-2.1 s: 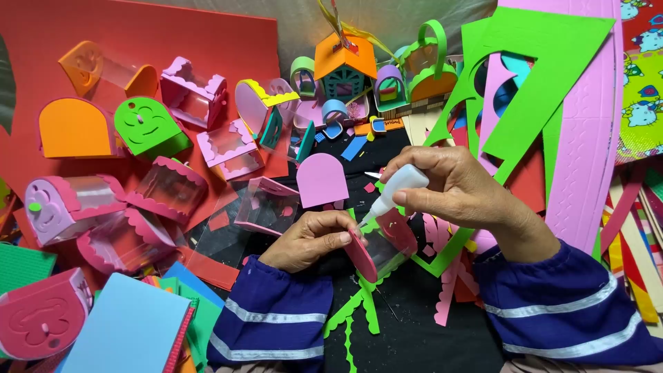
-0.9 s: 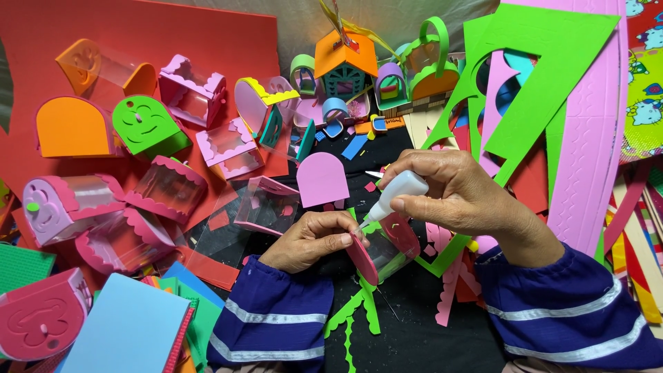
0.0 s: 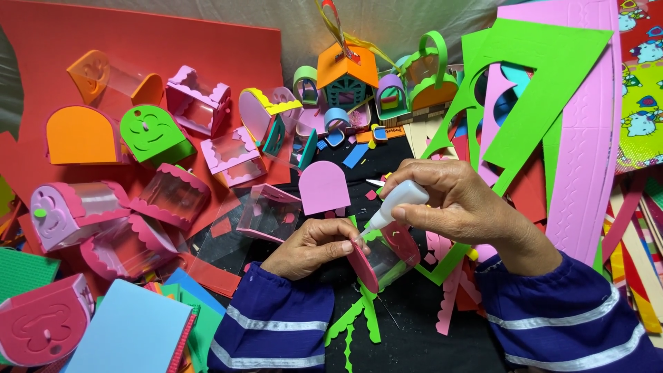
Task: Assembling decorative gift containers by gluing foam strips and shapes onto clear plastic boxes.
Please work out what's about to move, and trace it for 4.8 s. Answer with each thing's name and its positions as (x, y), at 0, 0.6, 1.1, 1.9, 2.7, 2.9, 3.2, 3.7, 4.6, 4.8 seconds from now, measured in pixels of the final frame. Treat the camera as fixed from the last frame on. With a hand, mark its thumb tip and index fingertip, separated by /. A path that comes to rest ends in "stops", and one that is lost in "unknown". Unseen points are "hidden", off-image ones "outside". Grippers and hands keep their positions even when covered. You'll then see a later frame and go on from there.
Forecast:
small white glue bottle: (400, 202) (419, 187) (435, 169) (443, 164) (393, 151) (394, 151) (400, 152) (421, 202) (383, 229) (388, 224)
clear box with dark pink foam ends: (383, 255) (382, 253) (375, 254) (374, 254) (373, 253) (372, 254) (366, 250) (367, 238) (367, 249) (367, 246)
left hand: (357, 246)/(364, 248) (351, 245)/(357, 248) (341, 245)/(347, 249) (340, 246)/(345, 250) (338, 247)/(345, 250) (338, 246)/(345, 249) (330, 242)/(336, 247) (332, 233)/(338, 236) (336, 236)/(343, 237) (335, 238)/(343, 240)
right hand: (398, 209)/(381, 193) (419, 193)/(403, 178) (436, 172)/(424, 161) (447, 163)/(437, 150) (387, 159)/(403, 124) (388, 158)/(404, 126) (396, 158)/(413, 124) (418, 208)/(410, 202) (402, 222)/(382, 236) (412, 218)/(389, 230)

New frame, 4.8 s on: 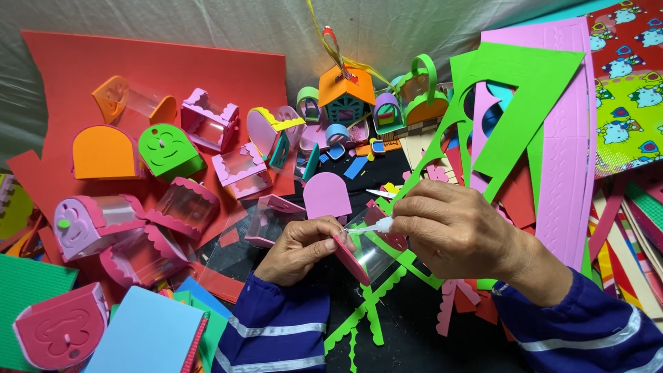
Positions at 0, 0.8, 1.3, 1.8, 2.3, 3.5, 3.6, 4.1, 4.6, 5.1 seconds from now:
small white glue bottle: (387, 225) (391, 227) (398, 224) (400, 218) (425, 149) (390, 160) stops
clear box with dark pink foam ends: (369, 249) (373, 252) (371, 250) (369, 247) (360, 238) (347, 219) (348, 220) (366, 239) (376, 248) (375, 248)
short green scalloped foam strip: (394, 209) (394, 209) (394, 209) (394, 209) (394, 209) (396, 214) (394, 213) (403, 195) (358, 224) (356, 227)
left hand: (338, 242)/(346, 243) (342, 246)/(348, 247) (339, 246)/(345, 248) (337, 246)/(344, 249) (327, 242)/(335, 242) (313, 229)/(321, 227) (313, 228)/(322, 228) (330, 241)/(338, 239) (341, 244)/(349, 240) (341, 246)/(353, 242)
right hand: (408, 220)/(388, 231) (413, 224)/(393, 233) (422, 222)/(399, 229) (423, 218)/(400, 225) (423, 161)/(419, 127) (399, 236)/(399, 214) (401, 229)/(401, 216) (426, 199)/(420, 184) (377, 225)/(371, 214) (375, 224)/(369, 216)

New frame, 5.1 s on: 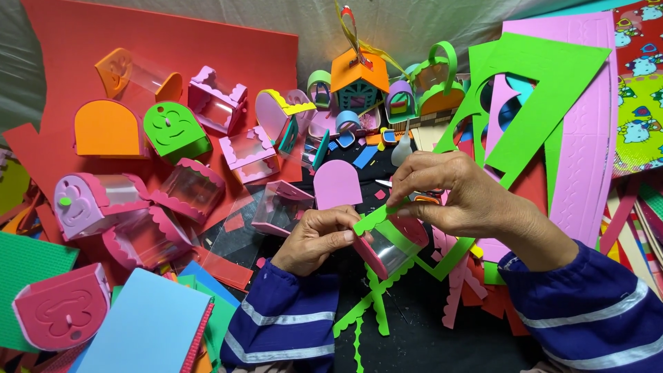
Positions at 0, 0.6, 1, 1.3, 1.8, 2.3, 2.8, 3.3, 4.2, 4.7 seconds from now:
left hand: (354, 236)/(366, 233) (355, 238)/(361, 233) (355, 237)/(363, 234) (353, 238)/(362, 234) (353, 239)/(360, 233) (355, 238)/(361, 234) (347, 233)/(363, 232) (360, 231)/(365, 231) (351, 231)/(351, 237) (363, 238)/(361, 241)
right hand: (393, 215)/(387, 207) (395, 212)/(388, 210) (395, 212)/(387, 213) (393, 213)/(387, 215) (396, 213)/(386, 217) (397, 213)/(384, 219) (405, 211)/(381, 221) (405, 209)/(379, 221) (417, 201)/(410, 176) (393, 206)/(392, 192)

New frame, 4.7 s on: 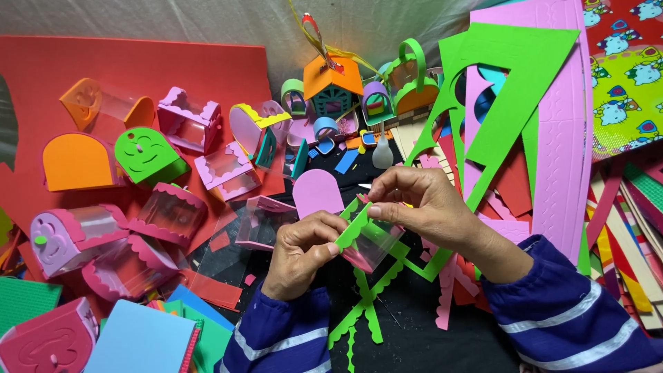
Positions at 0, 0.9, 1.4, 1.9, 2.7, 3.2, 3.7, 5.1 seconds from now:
clear box with dark pink foam ends: (370, 236) (365, 234) (365, 234) (367, 233) (358, 223) (351, 221) (351, 225) (379, 269)
short green scalloped foam strip: (354, 226) (360, 241) (358, 239) (370, 252) (364, 251) (359, 252) (361, 257) (373, 243)
left hand: (342, 248)/(341, 250) (349, 262)/(347, 265) (347, 261)/(345, 264) (355, 268)/(350, 265) (364, 254)/(359, 251) (360, 253)/(359, 250) (366, 265)/(292, 186) (359, 264)/(327, 182)
right hand: (369, 213)/(367, 199) (372, 225)/(368, 209) (368, 222)/(372, 212) (370, 262)/(359, 240) (372, 253)/(372, 249) (365, 253)/(373, 246) (378, 255)/(380, 247) (395, 221)/(385, 136)

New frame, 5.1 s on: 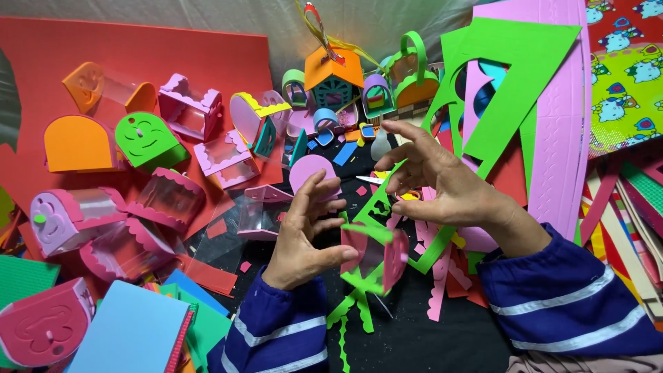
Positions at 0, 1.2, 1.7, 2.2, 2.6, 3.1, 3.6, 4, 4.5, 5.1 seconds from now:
clear box with dark pink foam ends: (373, 258) (399, 287) (393, 264) (369, 208) (364, 223) (358, 223) (358, 224) (361, 225) (367, 226) (368, 218)
short green scalloped foam strip: (368, 232) (396, 287) (392, 255) (390, 200) (358, 222) (339, 223) (338, 225) (342, 224) (351, 228) (346, 213)
long green scalloped foam strip: (359, 295) (359, 295) (359, 295) (328, 267) (336, 255) (374, 206) (388, 198) (393, 208) (393, 196) (403, 218)
clear box with light pink arched ends: (313, 178) (303, 182) (286, 187) (296, 178) (290, 183) stops
clear box with plain pink foam ends: (265, 212) (237, 213) stops
left hand: (353, 252)/(324, 172) (325, 202)/(294, 186) (335, 207)/(332, 209) (331, 227)/(328, 197) (349, 228)/(340, 208) (323, 210)/(320, 218) (327, 214)/(346, 217) (339, 223)/(350, 210) (354, 266)/(352, 216) (348, 241)/(344, 199)
right hand: (390, 211)/(383, 126) (418, 300)/(362, 243) (401, 284)/(364, 248) (390, 221)/(370, 187) (383, 216)/(364, 182) (415, 172)/(407, 160) (428, 180)/(428, 164) (414, 203)/(387, 182) (416, 193)/(392, 189) (434, 204)/(407, 208)

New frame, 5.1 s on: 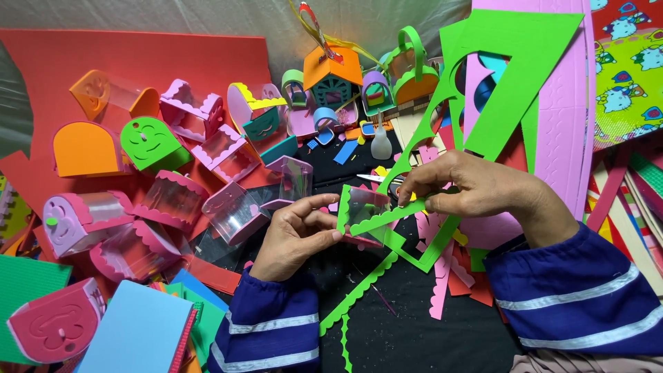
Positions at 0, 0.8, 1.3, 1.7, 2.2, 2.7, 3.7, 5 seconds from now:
clear box with dark pink foam ends: (365, 216) (360, 196) (357, 192) (354, 193) (346, 185) (338, 181) (345, 191) (338, 190)
short green scalloped foam strip: (343, 210) (337, 198) (332, 193) (328, 195) (314, 189) (305, 186) hidden hidden
long green scalloped foam strip: (396, 214) (393, 202) (388, 204) (385, 207) (378, 201) (368, 195) (366, 185) (369, 184)
left hand: (345, 239)/(341, 197) (346, 227)/(335, 188) (338, 218)/(329, 189) (344, 217)/(334, 192) (323, 211)/(320, 188) (303, 210)/(302, 179) (300, 199)/(319, 191) (363, 233)/(304, 186)
right hand: (430, 200)/(403, 204) (406, 199)/(395, 194) (402, 200)/(392, 193) (397, 204)/(387, 198) (395, 194)/(372, 187) (382, 199)/(367, 185) (365, 190)/(362, 181) (372, 201)/(369, 184)

